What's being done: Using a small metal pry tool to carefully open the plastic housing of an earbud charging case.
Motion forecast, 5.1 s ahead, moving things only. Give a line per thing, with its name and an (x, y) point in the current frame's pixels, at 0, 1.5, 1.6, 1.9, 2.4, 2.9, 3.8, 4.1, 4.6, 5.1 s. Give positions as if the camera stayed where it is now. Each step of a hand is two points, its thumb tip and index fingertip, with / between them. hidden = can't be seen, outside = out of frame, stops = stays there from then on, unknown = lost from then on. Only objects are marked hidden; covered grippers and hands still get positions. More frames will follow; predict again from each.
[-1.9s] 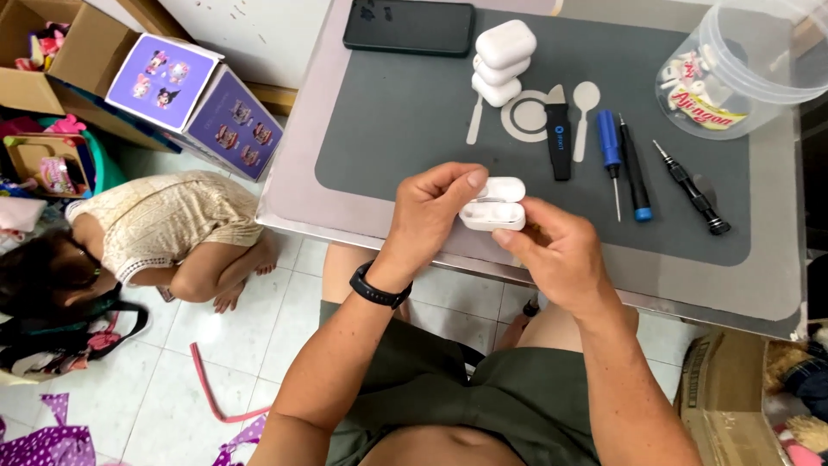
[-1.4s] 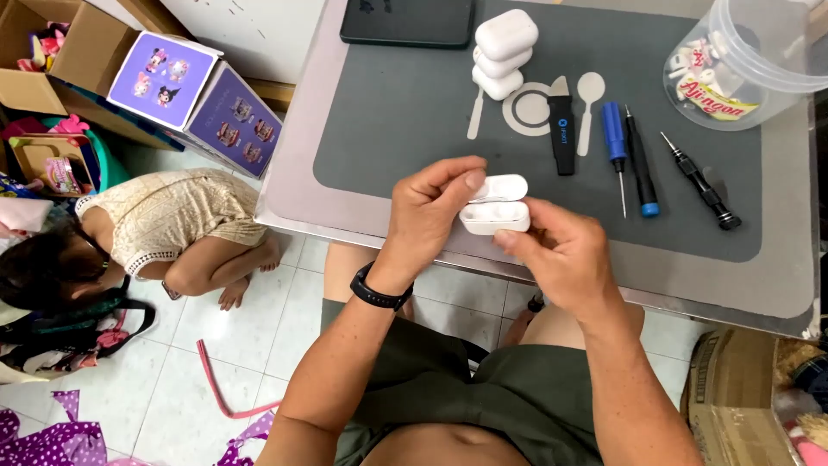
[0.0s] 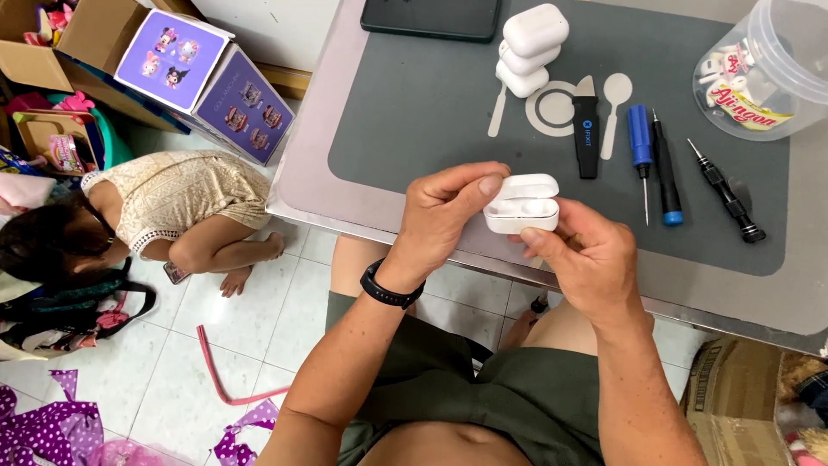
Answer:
white earbud charging case: (523, 206) (530, 204) (529, 204) (524, 196) (531, 196) (550, 184) (552, 188) (557, 188) stops
left hand: (497, 177)/(503, 162) (518, 212)/(517, 173) (517, 212)/(516, 173) (515, 203)/(512, 169) (532, 206)/(537, 180) (538, 198)/(549, 192) (533, 192)/(544, 212) (538, 197)/(547, 198) (531, 189)/(549, 186) (534, 195)/(547, 180)
right hand: (526, 231)/(529, 210) (535, 224)/(538, 203) (536, 224)/(539, 199) (555, 204)/(533, 188) (554, 201)/(535, 194) (555, 197)/(549, 187) (586, 194)/(557, 188) (588, 191)/(558, 195) (561, 195)/(564, 179) (562, 199)/(565, 184)

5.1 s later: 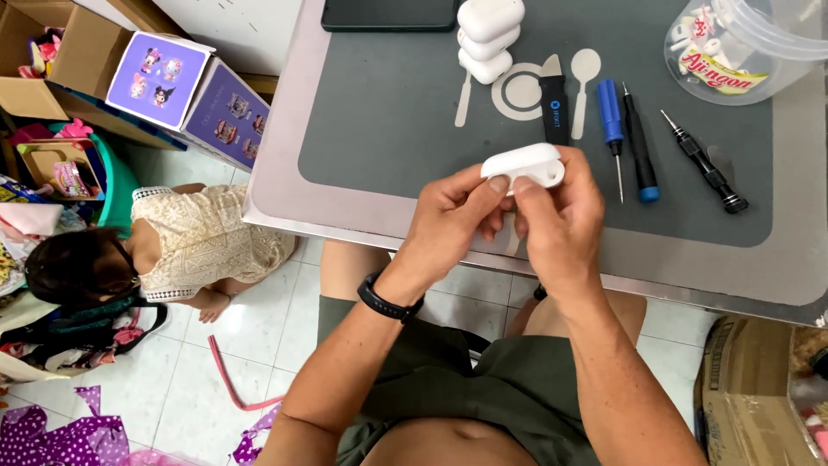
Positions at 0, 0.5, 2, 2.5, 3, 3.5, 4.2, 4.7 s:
white earbud charging case: (523, 168) (529, 171) (520, 173) (537, 177) (510, 184) (496, 183) (456, 191) (452, 194)
left hand: (499, 182)/(513, 166) (490, 183)/(513, 176) (488, 185)/(512, 185) (478, 185)/(511, 168) (496, 185)/(501, 161) (473, 166)/(488, 145) (463, 215)/(463, 151) (447, 193)/(460, 156)
right hand: (523, 184)/(526, 168) (542, 178)/(526, 184) (551, 165)/(528, 185) (561, 172)/(532, 170) (541, 161)/(517, 162) (538, 159)/(509, 204) (480, 192)/(474, 177) (484, 196)/(487, 174)

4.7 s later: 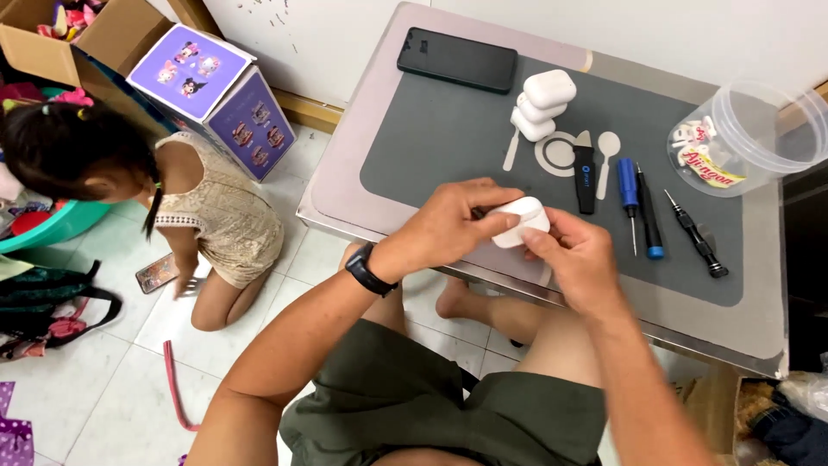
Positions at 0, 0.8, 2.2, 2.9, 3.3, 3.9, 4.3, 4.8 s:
white earbud charging case: (519, 221) (466, 112) (486, 121) (478, 119) (445, 107) (437, 106) stops
white earbud charging case: (550, 88) (550, 88) (550, 88) (550, 88) (550, 88) (516, 78) (521, 149) (519, 154)
white earbud charging case: (541, 109) (541, 109) (541, 109) (541, 109) (541, 109) (546, 98) (559, 96) (559, 96)
left hand: (513, 220)/(528, 192) (439, 139)/(459, 107) (471, 99)/(490, 103) (470, 127)/(478, 95) (446, 91)/(432, 80) (532, 81)/(530, 50) (515, 137)/(530, 116) (513, 145)/(522, 119)
right hand: (527, 231)/(528, 214) (476, 135)/(473, 129) (482, 153)/(483, 126) (487, 134)/(481, 128) (483, 159)/(474, 142) (521, 173)/(512, 166) (529, 156)/(525, 137) (525, 164)/(522, 151)

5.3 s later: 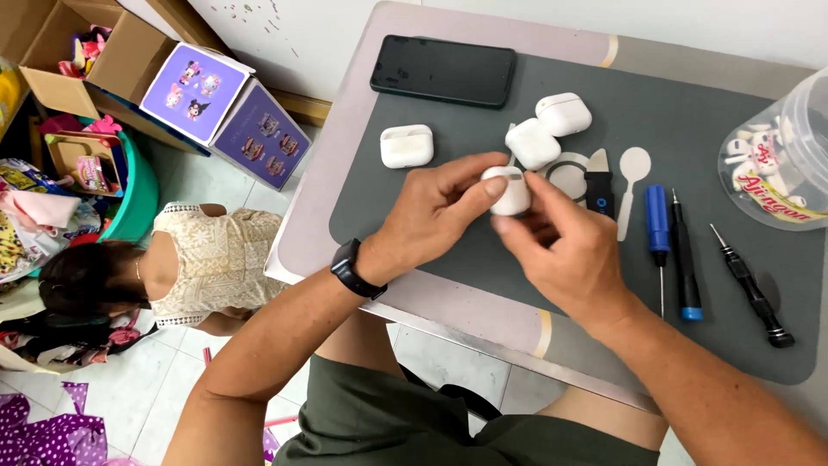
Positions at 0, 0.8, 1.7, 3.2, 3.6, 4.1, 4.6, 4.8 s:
white earbud charging case: (506, 190) (502, 204) (510, 201) (503, 310) (501, 303) (477, 290) (470, 261) (470, 259)
black iFixit opening blade: (599, 185) (599, 185) (599, 185) (599, 185) (599, 185) (599, 185) (593, 182) (585, 171)
blue-handled screwdriver: (659, 233) (644, 226) (639, 227) (652, 237) stops
left hand: (499, 184)/(504, 157) (489, 179)/(503, 161) (497, 208)/(508, 164) (480, 307)/(499, 303) (472, 302)/(480, 263) (456, 280)/(469, 246) (451, 242)/(468, 225) (449, 251)/(467, 224)
right hand: (500, 218)/(527, 174) (511, 232)/(507, 203) (514, 231)/(514, 197) (498, 320)/(509, 279) (501, 326)/(513, 287) (491, 328)/(492, 281) (577, 228)/(597, 194) (584, 226)/(605, 178)

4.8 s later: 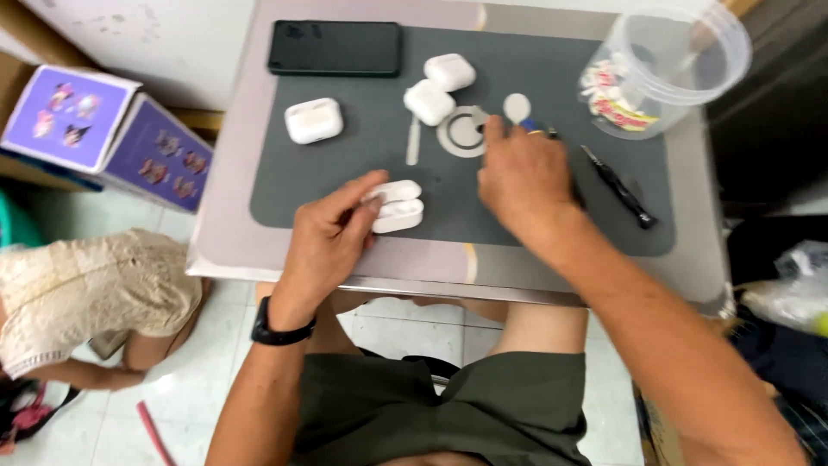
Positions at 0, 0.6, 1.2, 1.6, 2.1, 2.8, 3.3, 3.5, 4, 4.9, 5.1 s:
white earbud charging case: (395, 207) (403, 213) (410, 216) (412, 229) (400, 234) (397, 232) (385, 226) (385, 230) (396, 232) stops
black iFixit opening blade: (483, 124) (474, 210) (463, 215) stops
small flat metal pry tool: (633, 187) (633, 187) (629, 182) (639, 189) (517, 214) (423, 243) (429, 237) (415, 228) (412, 237) (409, 244) (407, 242)
black precision screwdriver: (620, 189) (620, 189) (617, 193) (593, 197) stops
left hand: (374, 203)/(385, 174) (392, 245)/(375, 168) (400, 242)/(390, 175) (395, 255)/(395, 185) (389, 257)/(381, 195) (380, 240)/(376, 208) (391, 248)/(366, 198) (386, 249)/(366, 198) (389, 252)/(370, 200) stops
right hand: (491, 171)/(498, 124) (489, 228)/(480, 215) (627, 189)/(647, 174) (633, 180)/(637, 186) (517, 214)/(506, 210) (420, 246)/(418, 241) (437, 235)/(423, 226) (434, 241)/(421, 219) (427, 235)/(420, 231) (416, 244)/(414, 242) (415, 242)/(415, 243)

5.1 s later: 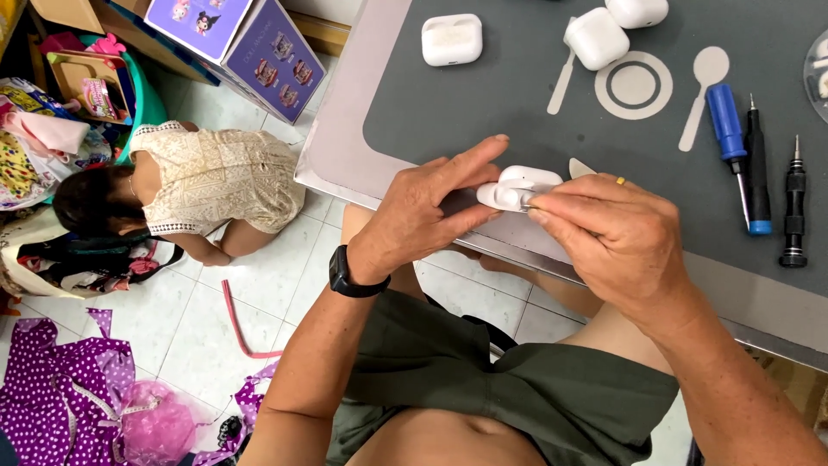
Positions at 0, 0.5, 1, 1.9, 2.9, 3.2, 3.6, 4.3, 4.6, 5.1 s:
white earbud charging case: (519, 189) (513, 183) (518, 180) (508, 179) (512, 170) (507, 166) stops
small flat metal pry tool: (527, 201) (518, 191) (514, 205) (528, 183) (535, 170) (533, 178) (528, 183) (523, 188) (534, 181) (524, 172)
left hand: (497, 212)/(500, 143) (495, 210)/(496, 145) (498, 203)/(501, 155) (499, 190)/(503, 146) (504, 181)/(498, 137) (496, 168)/(493, 124) (497, 168)/(488, 126) (496, 168)/(481, 133) (494, 165)/(488, 124) (501, 174)/(489, 133)
right hand: (536, 203)/(537, 204) (526, 202)/(524, 201) (534, 189)/(539, 211) (523, 194)/(527, 203) (533, 185)/(533, 208) (529, 191)/(532, 222) (530, 194)/(532, 223) (533, 191)/(534, 225) (528, 188)/(527, 229) (536, 176)/(533, 209)

